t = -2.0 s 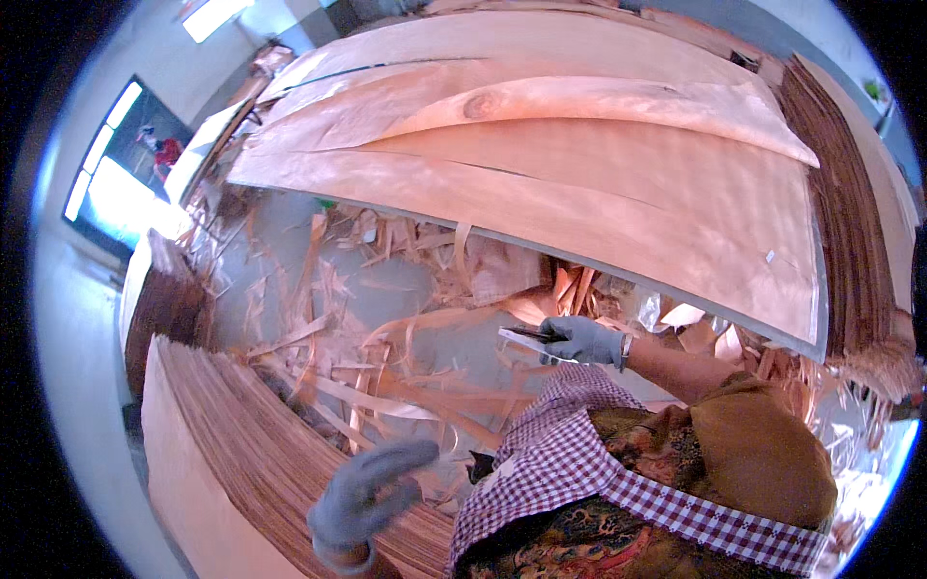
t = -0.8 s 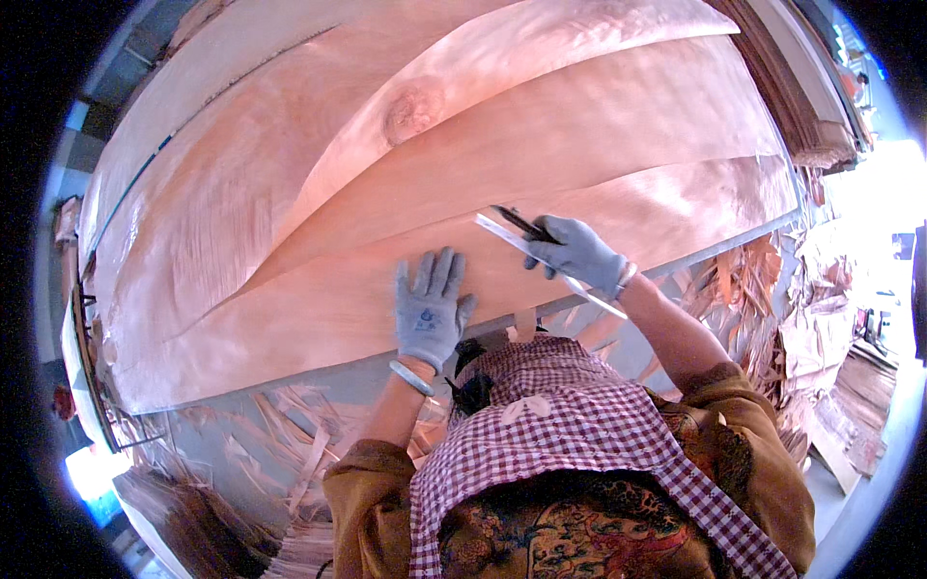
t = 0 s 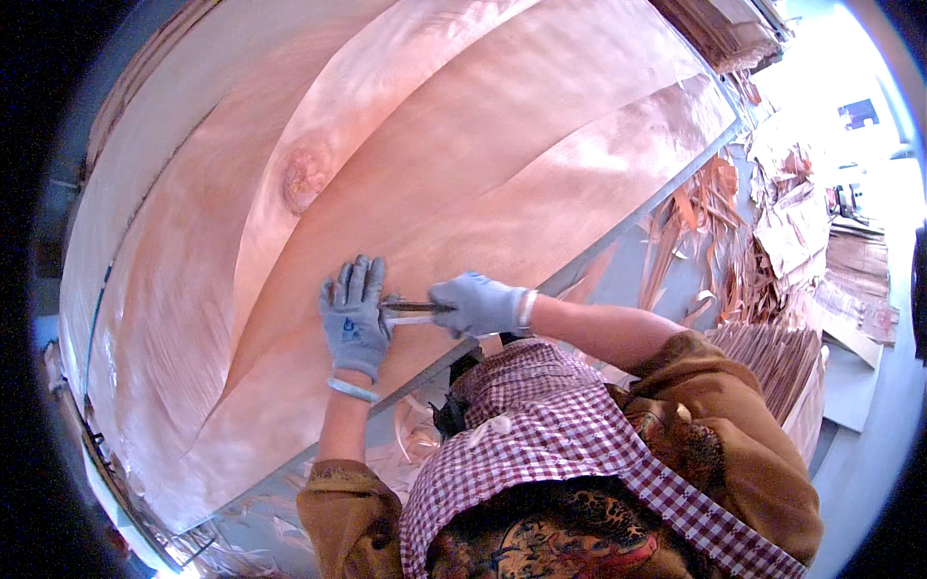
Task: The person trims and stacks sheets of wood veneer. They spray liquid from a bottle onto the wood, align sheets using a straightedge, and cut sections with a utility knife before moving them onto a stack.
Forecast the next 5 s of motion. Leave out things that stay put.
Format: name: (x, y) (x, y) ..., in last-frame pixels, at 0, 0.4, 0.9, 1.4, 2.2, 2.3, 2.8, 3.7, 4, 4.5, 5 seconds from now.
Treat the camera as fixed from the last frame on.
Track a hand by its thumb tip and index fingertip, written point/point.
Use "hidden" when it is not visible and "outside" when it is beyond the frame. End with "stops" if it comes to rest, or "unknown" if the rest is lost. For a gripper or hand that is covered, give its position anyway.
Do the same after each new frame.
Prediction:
black utility knife: (417, 307) (515, 175) (532, 217) (613, 128) (552, 260) (532, 275) (426, 221) (298, 303) (214, 269) (234, 421) (231, 413)
white tape strip: (417, 320) (512, 196) (524, 228) (633, 207) (545, 271) (523, 284) (473, 253) (339, 340) (253, 313) (258, 448) (271, 446)
narrow curled veneer sheet: (304, 171) (304, 171) (304, 171) (304, 171) (304, 171) (304, 171) (304, 171) (304, 171) (239, 268) (246, 285) (246, 285)
left hand: (391, 299)/(379, 262) (430, 262)/(420, 227) (495, 224)/(491, 190) (590, 145)/(597, 118) (438, 336)/(440, 299) (425, 357)/(423, 320) (413, 328)/(382, 302) (313, 394)/(292, 366) (233, 431)/(209, 410) (215, 434)/(195, 408) (242, 447)/(225, 425)
right hand: (441, 312)/(447, 305) (517, 204)/(522, 201) (550, 231)/(552, 233) (599, 144)/(601, 151) (556, 284)/(555, 281) (545, 293)/(545, 290) (437, 244)/(440, 243) (309, 330)/(323, 325) (224, 299)/(235, 291) (239, 438)/(247, 434) (238, 430)/(247, 421)

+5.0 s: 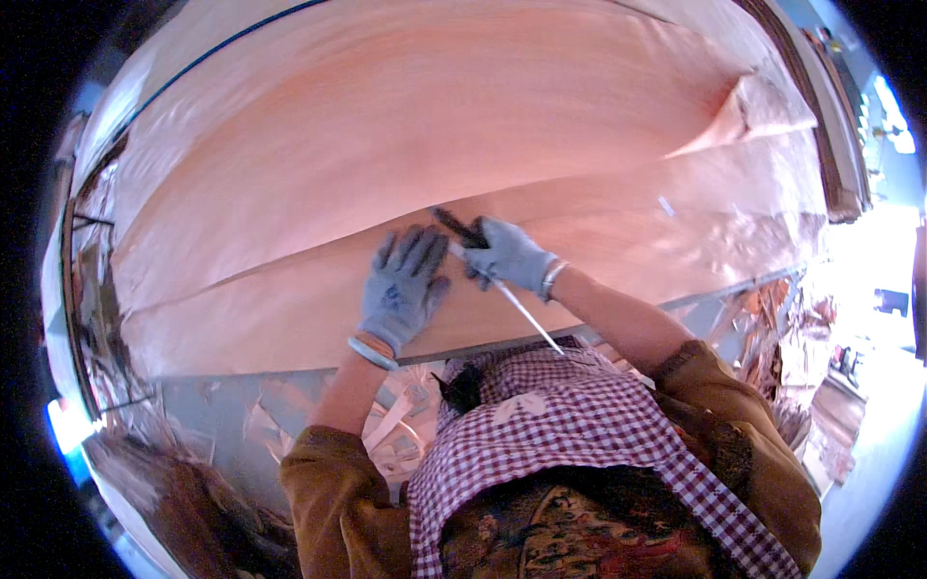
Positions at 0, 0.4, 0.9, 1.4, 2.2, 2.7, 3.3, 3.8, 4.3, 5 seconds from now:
black utility knife: (461, 230) (451, 302) (330, 271) (297, 248) (257, 294) (195, 288) (191, 285) (193, 306) (201, 301) (145, 321)
white tape strip: (505, 292) (504, 344) (353, 315) (321, 300) (274, 350) (204, 318) (203, 315) (207, 344) (201, 322) (144, 329)
narrow curled veneer sheet: (427, 138) (427, 138) (427, 138) (427, 138) (427, 138) (427, 138) (427, 138) (427, 138) (427, 138) (223, 198)
left hand: (438, 280)/(433, 241) (441, 287)/(441, 245) (270, 299)/(256, 246) (275, 295)/(270, 265) (280, 305)/(275, 265) (174, 311)/(169, 283) (181, 316)/(174, 289) (197, 322)/(194, 294) (144, 304)/(144, 274) (128, 286)/(134, 275)
right hand: (459, 254)/(472, 252) (457, 315)/(465, 315) (332, 296)/(339, 292) (293, 275)/(307, 271) (251, 319)/(264, 318) (193, 307)/(201, 300) (191, 309)/(195, 285) (192, 324)/(200, 323) (196, 316)/(203, 312) (143, 337)/(148, 334)

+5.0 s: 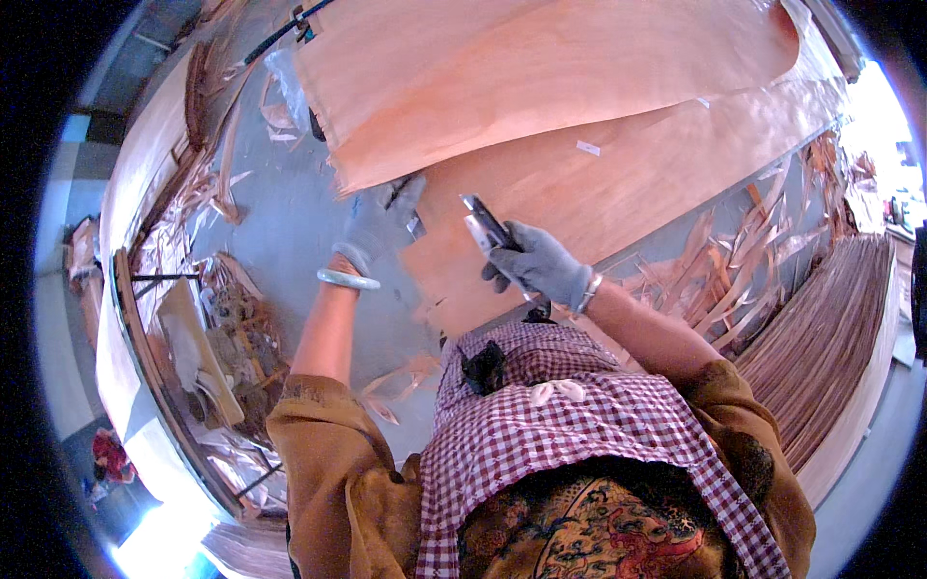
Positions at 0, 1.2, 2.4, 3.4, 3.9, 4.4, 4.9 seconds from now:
black utility knife: (490, 224) (496, 256) (484, 307) (391, 196) (384, 287) (431, 341) (538, 321)
white tape strip: (484, 242) (478, 253) (468, 283) (370, 184) (352, 279) (392, 324) (499, 305)
narrow curled veneer sheet: (594, 61) (505, 109) (531, 72) (527, 65) (521, 109) stops
left hand: (419, 188)/(415, 179) (436, 254)/(449, 223) (375, 154)/(383, 134) (367, 142)/(385, 115) (327, 249)/(342, 246) (391, 288)/(390, 290) (486, 277)/(478, 264)
right hand: (492, 252)/(492, 250) (494, 274)/(515, 277) (469, 332)/(469, 325) (360, 200)/(364, 193) (352, 295)/(373, 260) (396, 353)/(411, 328) (510, 330)/(517, 327)

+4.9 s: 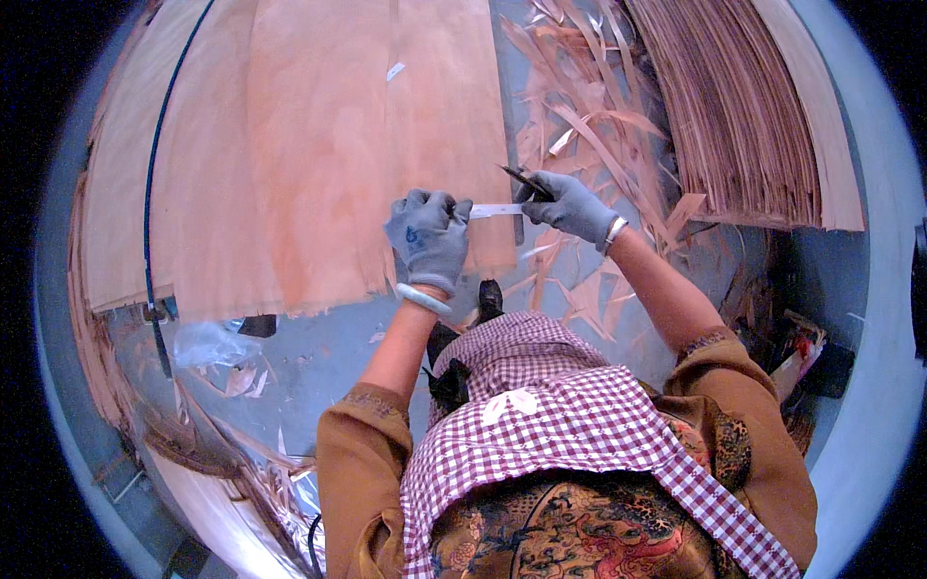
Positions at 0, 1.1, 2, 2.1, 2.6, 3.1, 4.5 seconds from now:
black utility knife: (527, 182) (504, 303) (440, 327) (427, 320) (389, 255) (462, 325) (403, 270)
white tape strip: (495, 210) (478, 304) (418, 329) (400, 318) hidden hidden hidden
narrow curled veneer sheet: (326, 101) (317, 71) (317, 70) (301, 71) (242, 32) (293, 60) (327, 59)
left hand: (462, 208)/(447, 210) (373, 291)/(375, 248) (274, 294)/(274, 270) (225, 279)/(221, 258) (134, 287)/(124, 261) (264, 320)/(270, 310) (478, 223)/(507, 208)
right hand: (525, 212)/(525, 205) (487, 320)/(485, 304) (422, 342)/(424, 324) (410, 336)/(411, 317) (366, 259)/(372, 259) (437, 327)/(444, 313) (364, 296)/(374, 301)

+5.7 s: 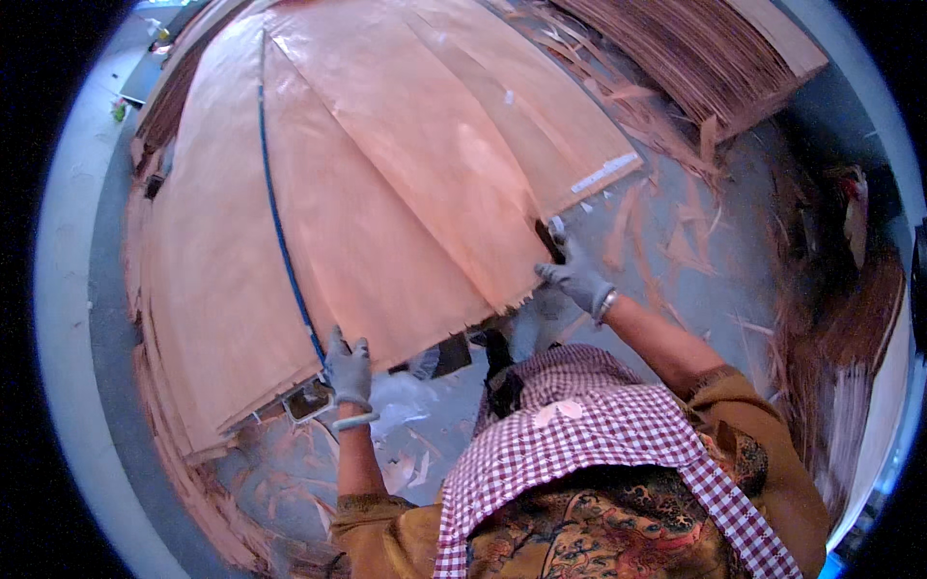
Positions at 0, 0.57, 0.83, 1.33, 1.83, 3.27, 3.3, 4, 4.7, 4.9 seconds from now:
black utility knife: (549, 242) (516, 182) outside (630, 116) (600, 238) (521, 310) (511, 311) (522, 343) (538, 333) (517, 359)
narrow curled veneer sheet: (420, 138) (348, 50) (458, 13) (542, 37) (266, 111) stops
long blue pole: (271, 195) (271, 195) (271, 195) (277, 210) (368, 137) (313, 145) (304, 155) (322, 183) (374, 170) (325, 206)
wide taped veneer sheet: (333, 195) (333, 195) (333, 195) (333, 195) (333, 195) (258, 225) (256, 229) (243, 200) (311, 153) (294, 166)
left hand: (364, 344)/(341, 326) (490, 181)/(475, 151) (524, 146)/(512, 109) (353, 380)/(321, 369) (488, 321)/(504, 320) (230, 400)/(237, 398) (230, 399)/(238, 400) (207, 383)/(213, 386) (340, 308)/(336, 306) (298, 287)/(295, 280)
right hand: (540, 269)/(550, 238) (503, 237)/(500, 182) (645, 11)/outside (779, 239)/(783, 224) (603, 250)/(593, 236) (502, 328)/(506, 328) (496, 333)/(499, 331) (502, 365)/(509, 356) (522, 347)/(533, 338) (502, 374)/(508, 353)

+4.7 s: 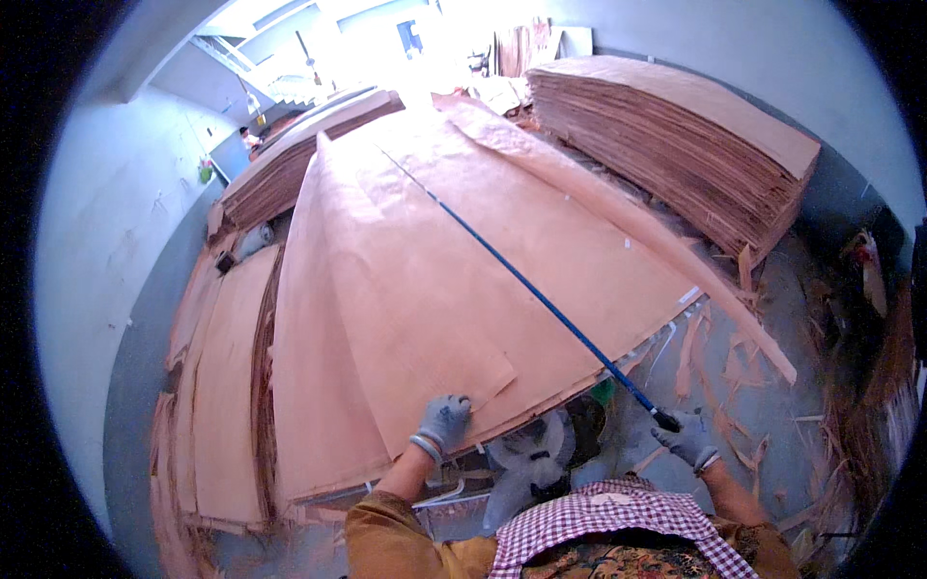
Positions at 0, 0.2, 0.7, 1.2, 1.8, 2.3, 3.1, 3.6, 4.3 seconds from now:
black utility knife: (666, 421) (654, 442) (610, 488) (643, 461) (741, 383) (797, 286) (837, 169) (832, 152) (802, 143)
long blue pole: (529, 285) (480, 306) (360, 461) (568, 414) (782, 335) (824, 235) hidden hidden hidden
wide taped veneer sheet: (471, 261) (467, 261) (456, 264) (495, 254) (657, 232) (704, 183) (751, 130) (765, 124) (748, 120)
left hand: (467, 412)/(462, 410) (443, 374)/(438, 369) (371, 401)/(353, 401) (358, 307)/(364, 306) (581, 374)/(585, 379) (692, 265)/(693, 266) (783, 190)/(783, 192) (748, 182)/(746, 184) (743, 194)/(745, 205)
right hand: (654, 435)/(660, 428) (642, 458)/(644, 440) (609, 504)/(601, 494) (630, 480)/(625, 474) (743, 401)/(732, 415) (799, 296)/(791, 304) (835, 174)/(834, 178) (830, 154)/(829, 158) (801, 145)/(803, 151)

